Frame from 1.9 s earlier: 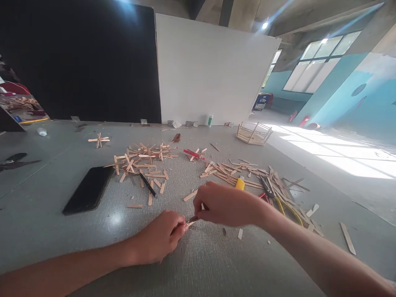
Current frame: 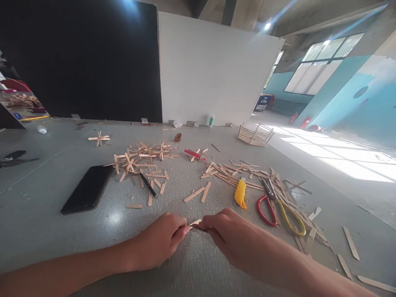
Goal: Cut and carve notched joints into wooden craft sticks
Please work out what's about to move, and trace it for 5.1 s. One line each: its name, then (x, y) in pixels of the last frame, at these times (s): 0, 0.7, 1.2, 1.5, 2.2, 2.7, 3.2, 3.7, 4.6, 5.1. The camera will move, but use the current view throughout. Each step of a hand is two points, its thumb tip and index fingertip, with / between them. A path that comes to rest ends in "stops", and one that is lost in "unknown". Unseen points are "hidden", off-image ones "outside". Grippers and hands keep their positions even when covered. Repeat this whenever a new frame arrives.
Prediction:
notched wooden craft stick: (193, 224) (192, 223) (192, 223) (192, 224) (207, 245) (195, 217) (192, 216) (193, 219) (190, 215) (192, 214)
thin yellow-handled craft blade: (200, 229) (198, 227) (198, 225) (195, 229) (215, 251) (204, 226) (197, 223) (198, 225) (192, 216) (194, 218)
left hand: (188, 227)/(176, 241) (186, 227)/(176, 240) (187, 227)/(176, 240) (188, 226)/(176, 241) (194, 252)/(195, 245) (189, 223)/(181, 246) (191, 223)/(179, 242) (193, 224)/(181, 245) (193, 220)/(181, 242) (194, 218)/(182, 239)
right hand: (215, 226)/(201, 232) (211, 235)/(200, 235) (208, 226)/(202, 234) (215, 251)/(195, 237) (216, 253)/(204, 238) (221, 241)/(204, 217) (222, 243)/(197, 219) (226, 240)/(197, 220) (213, 222)/(206, 229) (222, 238)/(195, 219)

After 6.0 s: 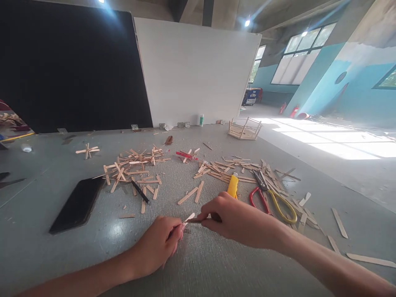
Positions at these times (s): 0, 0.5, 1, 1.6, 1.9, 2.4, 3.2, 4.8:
notched wooden craft stick: (188, 219) (187, 218) (184, 218) (184, 218) (183, 217) (183, 215) (181, 212) (190, 222)
thin yellow-handled craft blade: (197, 220) (193, 221) (192, 225) (192, 225) (188, 218) (193, 219) (200, 229) hidden
left hand: (186, 225)/(176, 244) (184, 225)/(176, 243) (185, 223)/(176, 242) (186, 224)/(176, 242) (186, 224)/(176, 241) (185, 223)/(177, 241) (179, 223)/(177, 240) (188, 219)/(180, 253)
right hand: (205, 221)/(197, 228) (206, 223)/(200, 234) (204, 231)/(199, 240) (203, 226)/(198, 239) (196, 215)/(196, 221) (201, 221)/(195, 229) (203, 234)/(192, 225) unknown

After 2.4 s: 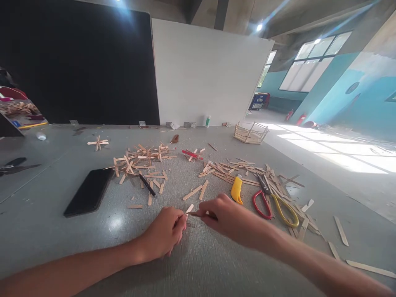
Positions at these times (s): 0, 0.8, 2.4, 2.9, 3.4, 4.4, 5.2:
notched wooden craft stick: (188, 210) (187, 208) (199, 215) (198, 216) (190, 216) (192, 215) (194, 219)
thin yellow-handled craft blade: (198, 214) (204, 225) hidden hidden (205, 229) hidden (199, 224)
left hand: (190, 218)/(181, 234) (184, 217)/(182, 233) (197, 212)/(189, 242) (195, 214)/(188, 244) (188, 215)/(183, 234) (193, 218)/(182, 235) (191, 217)/(184, 230)
right hand: (205, 217)/(199, 225) (207, 230)/(196, 220) unknown

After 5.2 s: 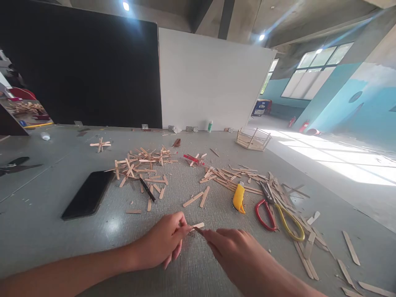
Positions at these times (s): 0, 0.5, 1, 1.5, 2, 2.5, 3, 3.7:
notched wooden craft stick: (195, 227) (192, 226) (191, 225) (188, 224) (189, 221) (189, 220) (188, 223) (188, 219)
thin yellow-handled craft blade: (200, 232) (197, 220) (196, 231) (194, 220) (194, 221) (198, 226) (194, 219) (195, 230)
right hand: (219, 247)/(201, 240) (205, 220)/(204, 221) (216, 260)/(198, 245) (204, 218)/(203, 226) (209, 223)/(204, 230) (207, 229)/(200, 235) (202, 217)/(199, 223) (206, 240)/(195, 239)

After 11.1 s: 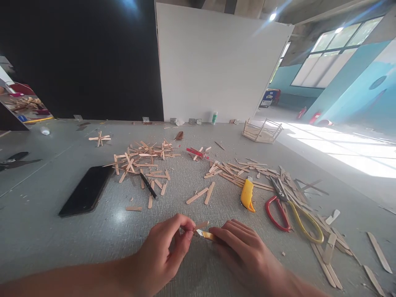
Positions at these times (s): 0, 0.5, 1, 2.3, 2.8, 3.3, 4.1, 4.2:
notched wooden craft stick: (199, 227) (199, 225) (198, 224) (198, 226) (197, 226) (195, 228) (189, 217) (190, 217)
thin yellow-handled craft blade: (208, 235) (209, 231) (210, 231) (210, 234) (209, 234) (211, 228) (213, 224) (213, 224)
left hand: (189, 232)/(192, 236) (190, 230)/(193, 236) (191, 230)/(192, 236) (191, 232)/(189, 243) (192, 230)/(189, 242) (197, 223)/(199, 229) (194, 211)/(197, 218) (195, 213)/(197, 220)
right hand: (218, 241)/(208, 236) (219, 236)/(211, 232) (219, 235)/(210, 229) (219, 235)/(210, 231) (218, 237)/(210, 232) (221, 236)/(209, 225) (224, 232)/(213, 221) (224, 231)/(213, 221)

